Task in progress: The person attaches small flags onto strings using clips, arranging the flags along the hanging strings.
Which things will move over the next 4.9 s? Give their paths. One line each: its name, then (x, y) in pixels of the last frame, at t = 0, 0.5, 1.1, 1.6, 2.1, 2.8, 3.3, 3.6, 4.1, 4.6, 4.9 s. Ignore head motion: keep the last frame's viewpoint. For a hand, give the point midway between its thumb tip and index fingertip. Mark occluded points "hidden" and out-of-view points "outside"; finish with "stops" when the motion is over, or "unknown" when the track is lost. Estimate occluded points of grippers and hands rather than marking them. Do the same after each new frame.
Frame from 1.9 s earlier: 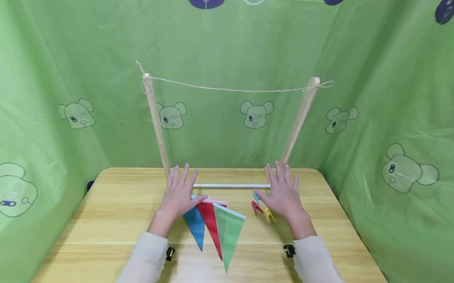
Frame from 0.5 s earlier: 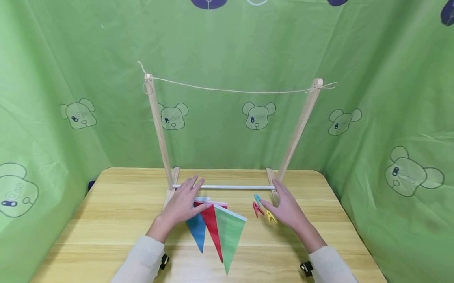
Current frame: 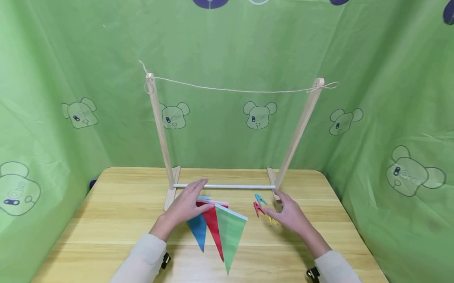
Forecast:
left hand: (222, 191) (227, 196) (232, 202) (233, 204) (235, 205) (234, 206) (234, 208) (234, 209) stops
right hand: (279, 197) (279, 204) (280, 213) (280, 215) (280, 217) (280, 219) (280, 219) (281, 220) stops

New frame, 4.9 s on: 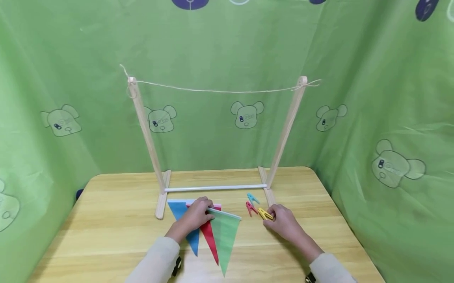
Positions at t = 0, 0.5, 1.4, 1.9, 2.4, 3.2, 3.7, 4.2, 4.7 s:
green triangular flag: (225, 233) (225, 234) (225, 234) (225, 231) (223, 227) (223, 219) (226, 214) (228, 208) (232, 195)
yellow clip: (265, 214) (266, 214) (266, 209) (267, 205) (267, 202) (268, 194) (271, 186) (272, 178) (273, 168)
left hand: (226, 213) (225, 214) (227, 213) (228, 210) (229, 205) (230, 199) (232, 194) (235, 189) (238, 180)
right hand: (276, 217) (278, 217) (278, 210) (279, 207) (279, 204) (279, 194) (282, 188) (284, 179) (287, 170)

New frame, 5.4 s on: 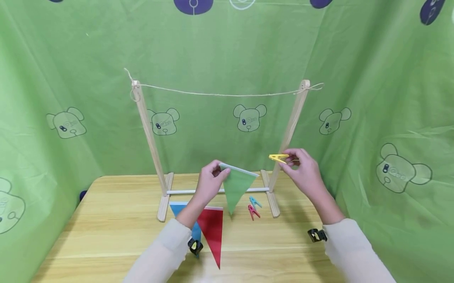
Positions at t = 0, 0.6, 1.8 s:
green triangular flag: (237, 184) (238, 175) (250, 155)
yellow clip: (279, 158) (283, 144) (292, 121)
left hand: (240, 170) (242, 159) (252, 139)
right hand: (292, 159) (297, 145) (306, 122)

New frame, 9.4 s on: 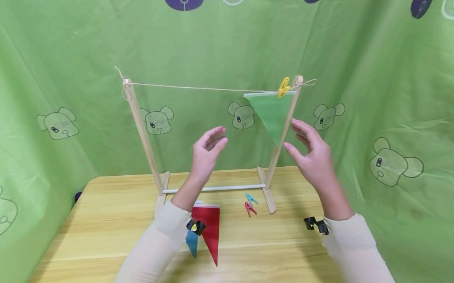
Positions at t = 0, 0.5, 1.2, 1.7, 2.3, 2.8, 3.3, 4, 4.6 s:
left hand: (236, 133) (225, 146) (215, 168) (214, 181) (216, 191) (215, 198) (214, 203) (211, 206) (211, 206)
right hand: (298, 134) (286, 152) (272, 173) (267, 185) (262, 196) (260, 206) (260, 209) stops

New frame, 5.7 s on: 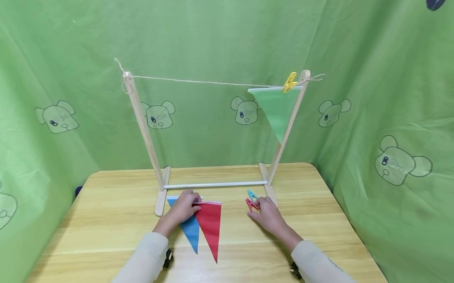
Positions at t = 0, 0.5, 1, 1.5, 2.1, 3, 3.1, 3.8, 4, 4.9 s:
red triangular flag: (210, 222) (210, 223) (210, 223) (211, 224) (213, 216) (211, 206) (211, 204) (210, 190) (210, 187) (209, 180)
red clip: (252, 205) (253, 206) (253, 206) (254, 205) (255, 200) (257, 187) (258, 185) (259, 174) (259, 169) (261, 158)
left hand: (212, 205) (212, 203) (212, 203) (214, 202) (213, 198) (214, 188) (214, 187) (212, 174) (212, 171) (213, 162)
right hand: (262, 209) (264, 209) (265, 209) (266, 207) (267, 203) (269, 189) (270, 187) (272, 175) (272, 172) (274, 159)

